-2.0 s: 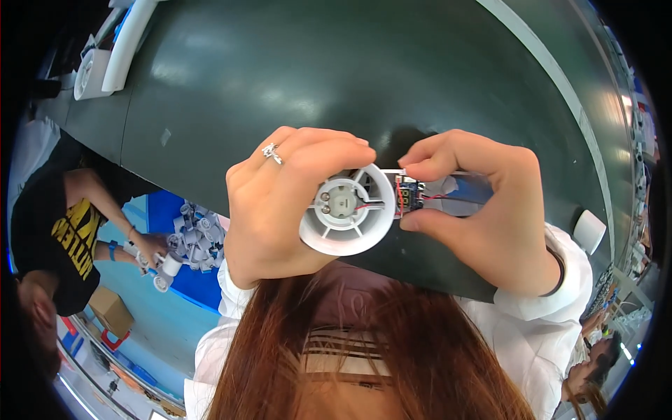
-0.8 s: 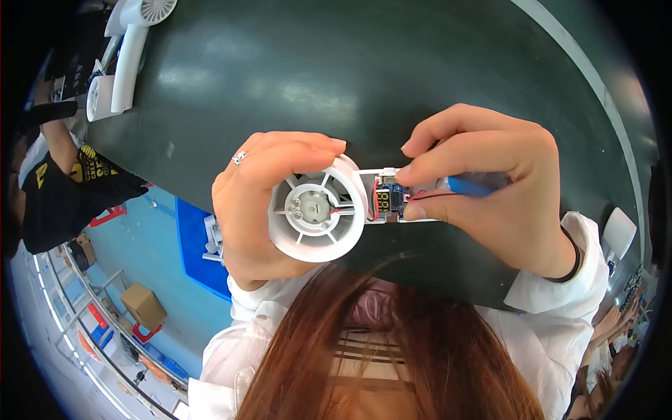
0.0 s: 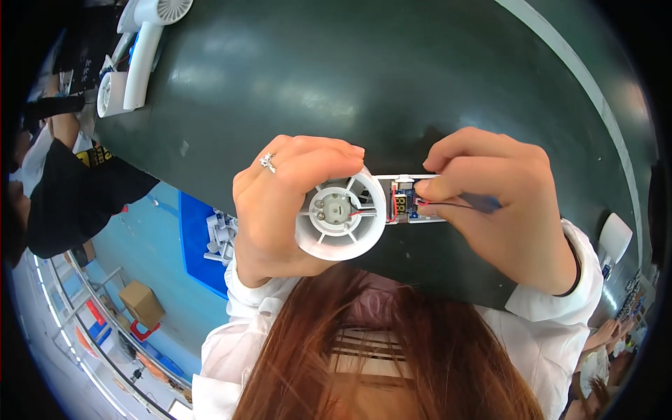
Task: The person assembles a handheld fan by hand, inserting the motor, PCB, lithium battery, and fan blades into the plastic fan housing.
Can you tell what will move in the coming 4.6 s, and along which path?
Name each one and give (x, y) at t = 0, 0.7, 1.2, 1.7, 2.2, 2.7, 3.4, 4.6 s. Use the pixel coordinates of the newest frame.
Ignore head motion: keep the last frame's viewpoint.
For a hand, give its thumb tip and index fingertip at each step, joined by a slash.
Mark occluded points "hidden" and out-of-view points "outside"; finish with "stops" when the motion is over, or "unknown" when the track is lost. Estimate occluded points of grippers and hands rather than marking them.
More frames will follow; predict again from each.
white fan housing with wired circuit board and battery: (378, 206) (253, 119) (216, 113) (246, 116) (216, 110) (208, 108) (214, 107) (215, 105)
left hand: (373, 203)/(347, 159) (261, 150)/(221, 75) (224, 126)/(193, 85) (259, 136)/(211, 77) (225, 118)/(191, 78) (220, 121)/(181, 77) (221, 126)/(185, 76) (225, 122)/(185, 73)
right hand: (436, 207)/(434, 191) (334, 114)/(319, 91) (282, 101)/(259, 73) (312, 100)/(281, 74) (273, 87)/(242, 70) (263, 81)/(231, 69) (264, 84)/(234, 70) (250, 105)/(232, 77)

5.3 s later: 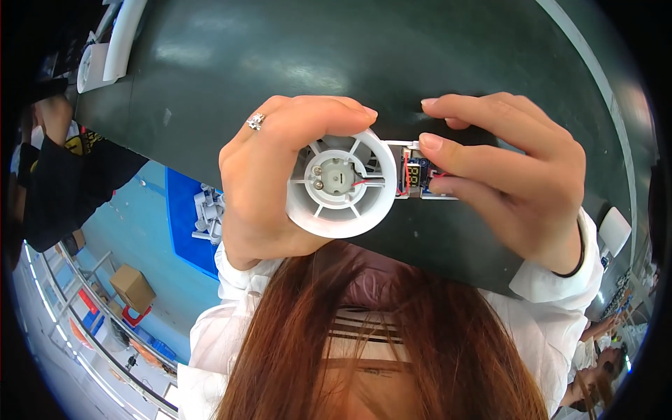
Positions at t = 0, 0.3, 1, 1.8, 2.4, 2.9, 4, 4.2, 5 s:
white fan housing with wired circuit board and battery: (386, 176) (387, 175) (383, 169) (381, 172) (366, 164) (367, 155) (329, 124) (53, 182) (42, 135)
left hand: (374, 186)/(349, 113) (379, 178)/(358, 113) (368, 189)/(346, 100) (375, 202)/(348, 108) (364, 169)/(335, 100) (373, 150)/(335, 88) (322, 166)/(257, 68) (179, 170)/(105, 113) (97, 88)/(76, 110)
right hand: (444, 185)/(438, 142) (446, 189)/(454, 148) (444, 177)/(457, 154) (460, 176)/(435, 147) (468, 168)/(416, 132) (481, 166)/(425, 124) (505, 125)/(376, 61) outside (274, 39)/(251, 18)

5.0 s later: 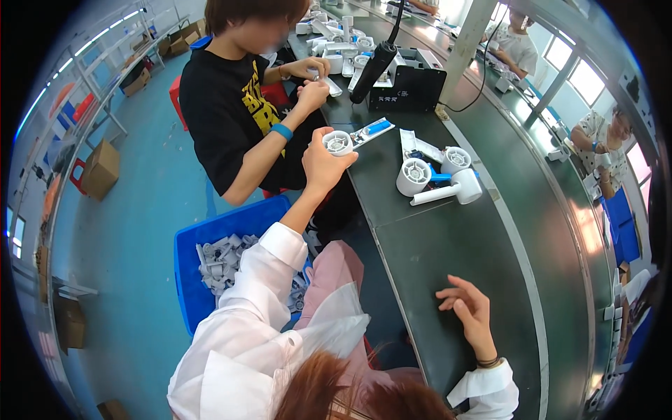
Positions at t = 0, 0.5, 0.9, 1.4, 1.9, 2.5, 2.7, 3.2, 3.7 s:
white fan housing with wired circuit board and battery: (354, 139) (363, 131) (365, 129) (397, 167) stops
white fan housing with wired circuit board and battery: outside outside outside outside outside (473, 346) (457, 339) (448, 341) (454, 346)
left hand: (354, 155)/(331, 133) (365, 145)/(340, 124) (366, 144)/(335, 120) (356, 159)/(327, 136) (414, 248)/(414, 233) (462, 353)/(495, 335) (446, 348)/(483, 329) (442, 351)/(470, 324) (452, 343)/(466, 342)
right hand: (455, 301)/(450, 277) (476, 348)/(478, 328) (482, 373)/(487, 354) outside outside (463, 371)/(487, 355) (451, 368)/(477, 344) (480, 376)/(493, 366) (457, 382)/(474, 381)

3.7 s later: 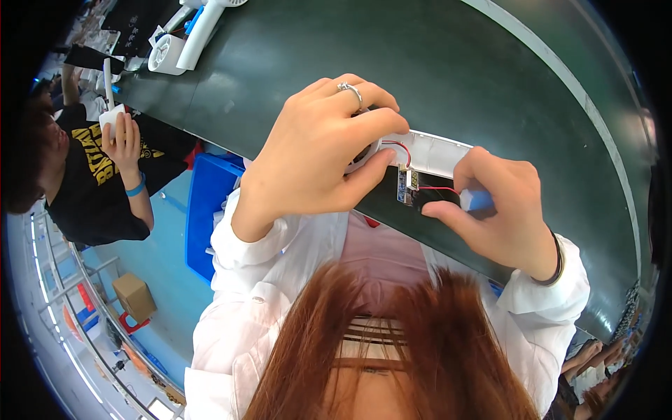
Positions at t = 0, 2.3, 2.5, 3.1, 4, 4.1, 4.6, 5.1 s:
white fan housing with wired circuit board and battery: (397, 147) (342, 116) (344, 126) (331, 139) (353, 144) (359, 147) (365, 162) (364, 169)
left hand: (373, 152)/(394, 135) (365, 130)/(370, 125) (367, 137)/(375, 125) (367, 146)/(363, 134) (378, 177)/(366, 131) (379, 182)/(366, 129) (380, 198)/(364, 140) (361, 203)/(372, 161)
right hand: (438, 205)/(465, 191) (400, 205)/(387, 148) (401, 207)/(397, 158) (442, 170)/(427, 129) (417, 154)/(409, 114) (413, 161)/(406, 121) (398, 194)/(383, 147) (418, 196)/(410, 150)

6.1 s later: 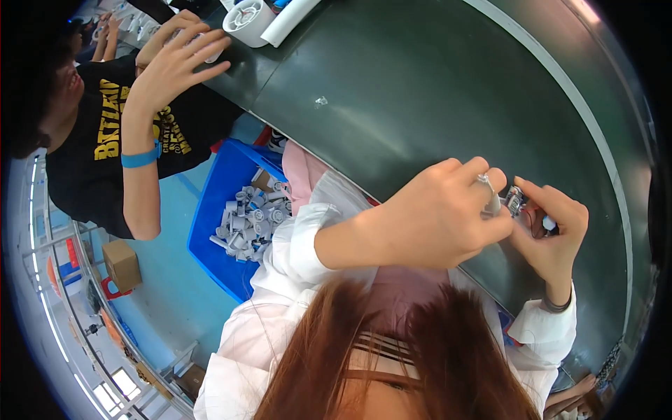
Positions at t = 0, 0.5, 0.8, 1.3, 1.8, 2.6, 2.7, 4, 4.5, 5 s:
white fan housing with wired circuit board and battery: (499, 208) (490, 220) (478, 216) (472, 212) (507, 257) (519, 283) (515, 274) (521, 278) (516, 277) (493, 231)
left hand: (474, 223)/(488, 214) (468, 230)/(487, 224) (457, 223)/(481, 222) (458, 218)/(484, 212) (499, 261)/(519, 266) (508, 284)/(539, 286) (507, 274)/(534, 275) (502, 274)/(540, 285) (494, 280)/(535, 287) (472, 235)/(517, 226)
right hand: (513, 217)/(518, 180) (505, 230)/(510, 195) (496, 237)/(504, 195) (494, 239)/(497, 193) (520, 273)/(522, 235) (529, 289)/(543, 268) (529, 278)/(543, 263) (546, 279)/(550, 260) (544, 273)/(550, 258) (524, 239)/(543, 212)

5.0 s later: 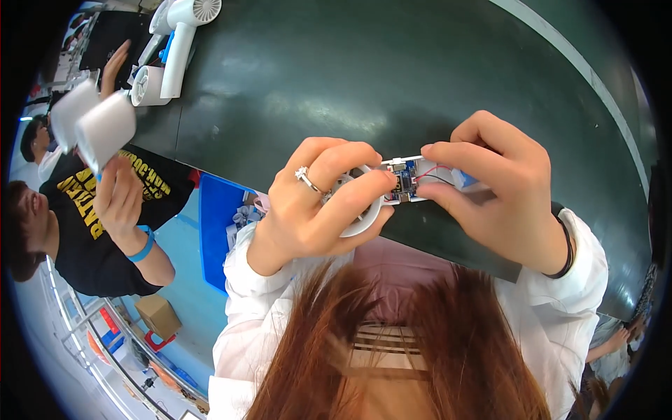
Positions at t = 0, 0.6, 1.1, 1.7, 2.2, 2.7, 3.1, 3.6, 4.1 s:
white fan housing with wired circuit board and battery: (382, 187) (351, 140) (364, 154) (364, 140) (366, 140) (374, 148) (373, 145) (364, 150) (359, 150)
left hand: (375, 195)/(390, 176) (345, 145)/(345, 127) (356, 156)/(358, 148) (357, 144)/(364, 135) (363, 139)/(371, 137) (372, 144)/(376, 144) (367, 140)/(375, 142) (381, 155)/(356, 141) (381, 160)/(352, 143)
right hand: (437, 182)/(438, 147) (404, 136)/(400, 109) (411, 160)/(406, 125) (408, 134)/(399, 106) (411, 136)/(405, 114) (421, 147)/(412, 123) (421, 145)/(412, 120) (427, 155)/(412, 124) (418, 151)/(415, 129)

